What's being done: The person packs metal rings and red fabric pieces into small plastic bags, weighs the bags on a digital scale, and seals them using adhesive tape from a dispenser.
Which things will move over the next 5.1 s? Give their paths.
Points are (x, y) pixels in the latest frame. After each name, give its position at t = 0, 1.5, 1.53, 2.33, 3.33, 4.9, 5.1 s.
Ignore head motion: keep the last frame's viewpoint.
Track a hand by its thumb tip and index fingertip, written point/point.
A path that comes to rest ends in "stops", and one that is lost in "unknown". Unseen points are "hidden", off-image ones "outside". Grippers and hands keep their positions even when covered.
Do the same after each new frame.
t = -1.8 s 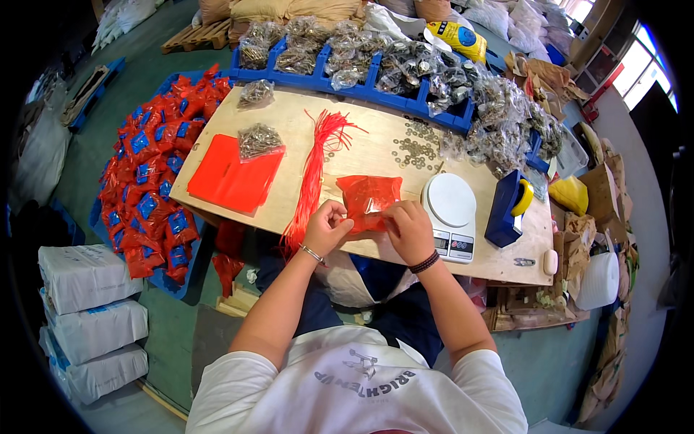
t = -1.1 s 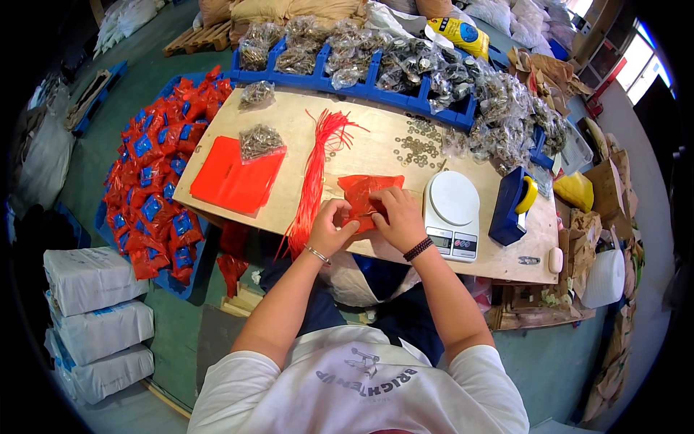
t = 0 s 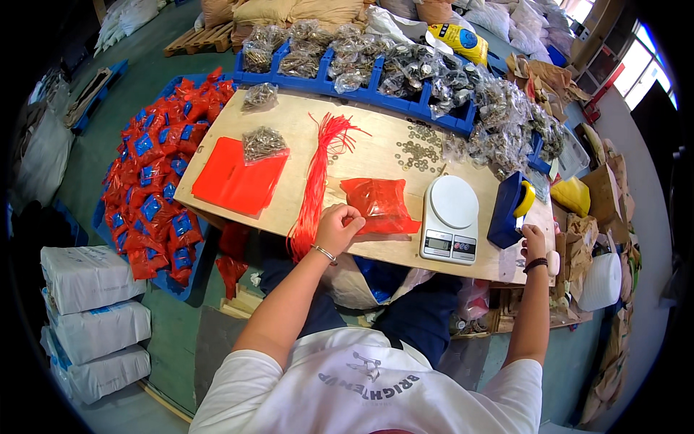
clear tape strip: (520, 222) (503, 242) (503, 242) (360, 239) (370, 220) (367, 213) (378, 209)
left hand: (361, 221)/(355, 219) (366, 227)/(366, 215) (365, 227)/(365, 215) (356, 225)/(347, 207) (370, 205)/(359, 186) (352, 227)/(350, 211) (361, 232)/(353, 208)
right hand: (522, 227)/(520, 227) (495, 246)/(495, 248) (495, 246)/(495, 248) (383, 231)/(372, 229) (377, 241)/(367, 233) (391, 226)/(388, 209) (409, 202)/(405, 187)

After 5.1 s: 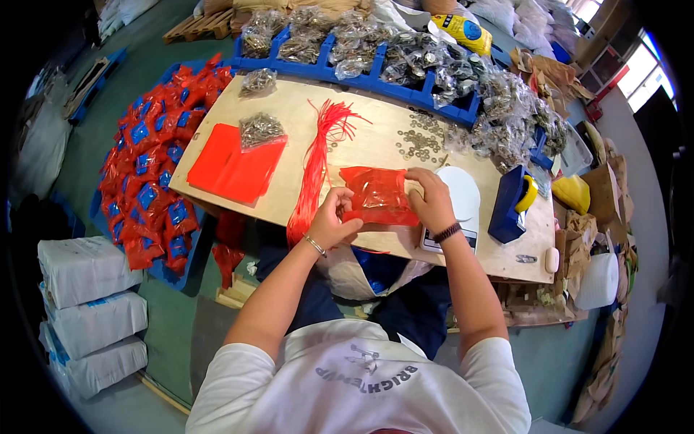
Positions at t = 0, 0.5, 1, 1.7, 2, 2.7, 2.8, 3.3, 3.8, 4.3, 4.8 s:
filled red plastic bag: (378, 195) (374, 196) (373, 197) (375, 207) (384, 213) (379, 222) stops
small blue packet: hidden hidden hidden hidden hidden hidden hidden hidden (373, 267) (398, 287) (377, 292)
left hand: (359, 222)/(352, 197) (354, 222)/(352, 197) (344, 218)/(350, 199) (336, 195)/(326, 179) (385, 201)/(381, 172) (415, 209)/(414, 181) (415, 207)/(413, 181) (418, 207)/(415, 180) (413, 215)/(417, 187) (385, 287)/(384, 263) (371, 293)/(370, 285)
right hand: (409, 192)/(405, 176) (379, 203)/(382, 170) (394, 227)/(384, 172) (347, 305)/(344, 278) (370, 295)/(368, 284) (368, 262)/(366, 249) (370, 260)/(368, 248) (372, 251)/(372, 247) (371, 276)/(369, 260) (391, 292)/(392, 275) (380, 286)/(377, 284)

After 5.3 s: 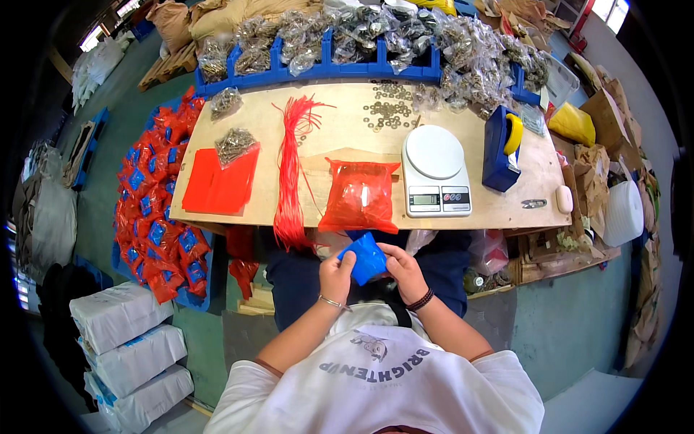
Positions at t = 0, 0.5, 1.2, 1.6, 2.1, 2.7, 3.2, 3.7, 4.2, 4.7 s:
small blue packet: (364, 258) (373, 264) (359, 183) stops
clear tape strip: hidden hidden hidden hidden (510, 149) (488, 235) (482, 229) (461, 229) (375, 239) (361, 172)
left hand: (352, 251)/(357, 256) (363, 257)/(366, 259) (353, 261)/(368, 257) (370, 264)/(380, 263) (380, 274)/(388, 274) (439, 229)/(443, 234) (499, 188)/(487, 183) (476, 193)/(471, 183) (346, 220)/(326, 204) (335, 179)/(319, 171)
right hand: (383, 261)/(376, 249) (380, 267)/(374, 260) (375, 228)/(375, 199) (512, 178)/(520, 172) (509, 152)/(505, 161) (485, 256)/(481, 262) (471, 255)/(468, 258) (453, 264)/(451, 266) (416, 256)/(405, 226) (399, 172)/(390, 159)

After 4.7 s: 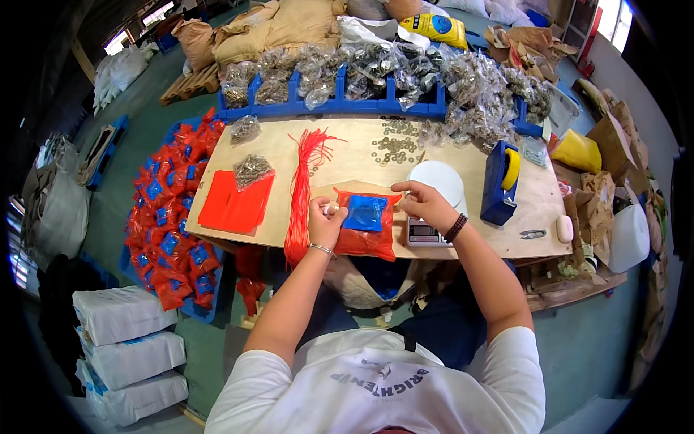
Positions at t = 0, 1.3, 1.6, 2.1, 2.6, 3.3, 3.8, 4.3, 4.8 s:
filled red plastic bag: (364, 224) (364, 224) (364, 224) (364, 224) (364, 224) (364, 224) (364, 226) (358, 230) (349, 227)
small blue packet: (364, 213) (364, 213) (364, 213) (364, 213) (364, 213) (364, 213) (364, 213) (357, 220) (347, 227)
single red ribbon strand: hidden (300, 258) (306, 252) (324, 203) (355, 184) (363, 202) (366, 214) (355, 221) hidden
left hand: (342, 210)/(327, 201) (300, 265)/(296, 266) (318, 264)/(317, 268) (306, 210)/(303, 207) (353, 193)/(344, 181) (360, 197)/(358, 181) (355, 182)/(354, 171) (365, 187)/(358, 197) (345, 186)/(342, 194)

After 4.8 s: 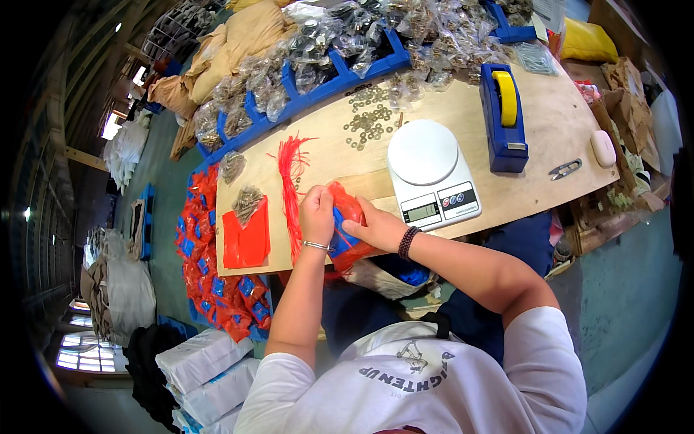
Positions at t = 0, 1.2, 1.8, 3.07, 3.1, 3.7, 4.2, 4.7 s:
filled red plastic bag: (349, 228) (359, 214) (359, 206) (354, 213) stops
small blue packet: (340, 232) (348, 209) (352, 203) (352, 208) stops
single red ribbon strand: hidden (322, 198) (326, 179) (339, 177) (339, 177) (342, 176) stops
clear tape strip: hidden hidden (525, 138) (365, 256) (364, 255) (347, 238) (360, 227) (355, 228)
left hand: (327, 189)/(331, 196) (364, 227)/(353, 206) (368, 219)/(359, 199) (365, 258)/(344, 248) (361, 257)/(342, 248) (341, 234)/(327, 224) (349, 232)/(342, 233) (343, 225)/(337, 225)
right hand: (347, 227)/(360, 199) (524, 138)/(527, 124) (530, 136)/(530, 138) (372, 257)/(375, 248) (371, 257)/(371, 248) (361, 242)/(358, 239) (374, 227)/(377, 221) (375, 230)/(376, 225)

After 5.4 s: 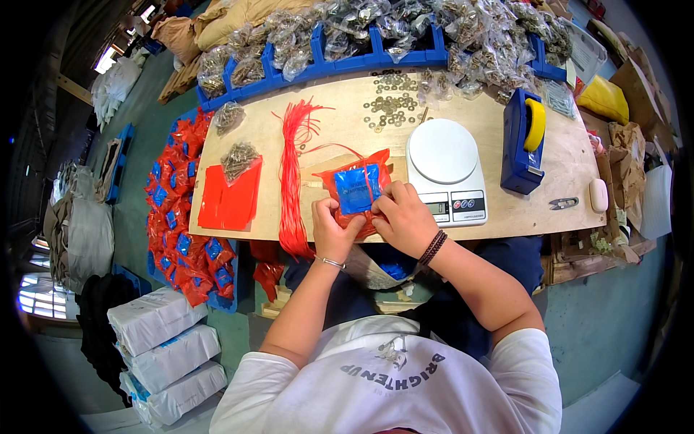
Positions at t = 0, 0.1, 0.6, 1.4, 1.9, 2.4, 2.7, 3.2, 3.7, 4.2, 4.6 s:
filled red plastic bag: (358, 195) (358, 195) (360, 197) (363, 197) (362, 197) (359, 198) (361, 197) (374, 204) (389, 200) (392, 189) (392, 189)
single red ribbon strand: (357, 154) (357, 154) (355, 156) (359, 155) (358, 155) (356, 154) (357, 155) (365, 172) (365, 187) (365, 193) hidden
clear tape strip: (358, 212) (358, 211) (372, 206) hidden hidden hidden hidden hidden hidden hidden hidden
clear tape strip: hidden hidden hidden (539, 157) (535, 171) (519, 183) (486, 160) (414, 166) (408, 164) (393, 180) (367, 199)
left hand: (363, 217)/(334, 205) (368, 222)/(334, 206) (350, 205)/(337, 204) (357, 202)/(347, 200) (357, 202)/(346, 201) (355, 202)/(342, 193) (353, 202)/(340, 193) (353, 177)/(357, 163) (340, 179)/(345, 176) (380, 308)/(389, 291) (369, 210)/(354, 186)
right hand: (380, 218)/(381, 212) (381, 218)/(381, 212) (405, 209)/(404, 201) (543, 158)/(541, 159) (541, 192)/(539, 192) (507, 193)/(511, 198) (468, 160)/(472, 168) (402, 165)/(404, 172) (396, 158)/(395, 167) (388, 176)/(392, 182) (375, 203)/(382, 199)

